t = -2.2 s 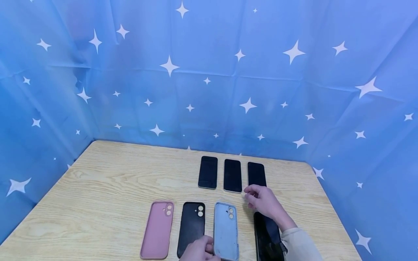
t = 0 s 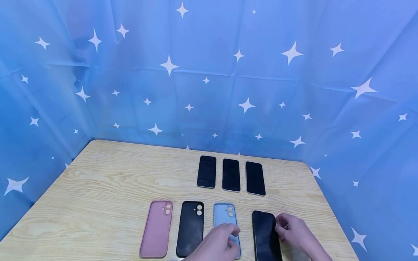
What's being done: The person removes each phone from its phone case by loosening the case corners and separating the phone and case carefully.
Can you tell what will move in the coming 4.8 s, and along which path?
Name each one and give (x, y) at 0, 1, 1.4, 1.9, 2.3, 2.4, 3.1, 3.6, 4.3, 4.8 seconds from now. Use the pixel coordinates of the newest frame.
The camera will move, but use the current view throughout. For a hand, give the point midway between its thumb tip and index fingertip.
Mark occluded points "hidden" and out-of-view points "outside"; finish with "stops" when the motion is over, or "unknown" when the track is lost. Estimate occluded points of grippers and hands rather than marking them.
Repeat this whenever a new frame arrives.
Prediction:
black smartphone: (266, 237) (266, 237) (267, 236) (264, 230) (256, 216) (253, 213) (231, 200) (220, 199) (216, 202) (217, 201)
black phone case: (266, 238) (266, 238) (267, 237) (264, 231) (256, 217) (253, 214) (231, 200) (220, 200) (216, 202) (217, 202)
left hand: (245, 241) (251, 238) (247, 234) (240, 230) (237, 227) (236, 225) (227, 216) (217, 216) (212, 218) (213, 217)
right hand: (280, 226) (283, 233) (282, 231) (281, 218) (275, 206) (272, 203) (252, 192) (240, 191) (238, 181) (238, 179)

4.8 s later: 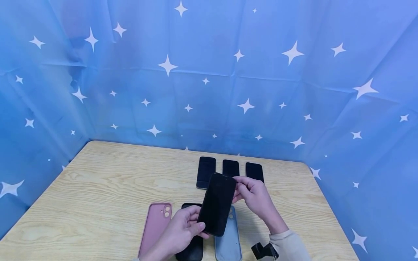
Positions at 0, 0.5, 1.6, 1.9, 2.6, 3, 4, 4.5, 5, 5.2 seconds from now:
black smartphone: (217, 204) (218, 204) (217, 202) (216, 198) (212, 191) (210, 187) (209, 184) stops
black phone case: (217, 204) (218, 205) (217, 203) (216, 198) (212, 191) (210, 188) (209, 184) stops
left hand: (213, 220) (213, 221) (213, 218) (213, 214) (211, 206) (210, 202) stops
right hand: (239, 181) (240, 182) (237, 180) (235, 181) (229, 195) (225, 201) (222, 207) stops

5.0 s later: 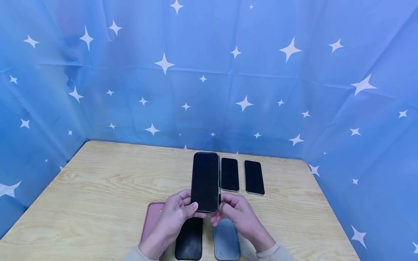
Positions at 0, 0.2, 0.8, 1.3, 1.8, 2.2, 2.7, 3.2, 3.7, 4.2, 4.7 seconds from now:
black smartphone: (206, 182) (206, 182) (203, 183) (204, 182) (211, 185) (213, 186) (217, 185) (223, 184) (232, 183) (250, 179) (264, 179)
black phone case: (206, 183) (206, 183) (203, 183) (204, 183) (211, 186) (213, 186) (215, 186) (212, 185) (214, 186) (221, 187) (225, 189)
left hand: (206, 199) (207, 200) (205, 201) (205, 199) (211, 201) (214, 201) (218, 203) (217, 202) (218, 202) (222, 204) (226, 207)
right hand: (219, 205) (219, 206) (222, 203) (223, 207) (224, 210) (226, 209) (228, 208) (236, 206) (246, 204) (266, 201) (277, 196)

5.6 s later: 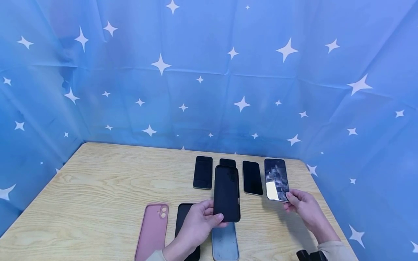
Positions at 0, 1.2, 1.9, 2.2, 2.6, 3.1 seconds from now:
black phone case: (227, 193) (233, 199) (233, 200) (234, 201) (233, 202) (239, 208)
left hand: (228, 212) (236, 217) (236, 218) (236, 219) (237, 220) (242, 227)

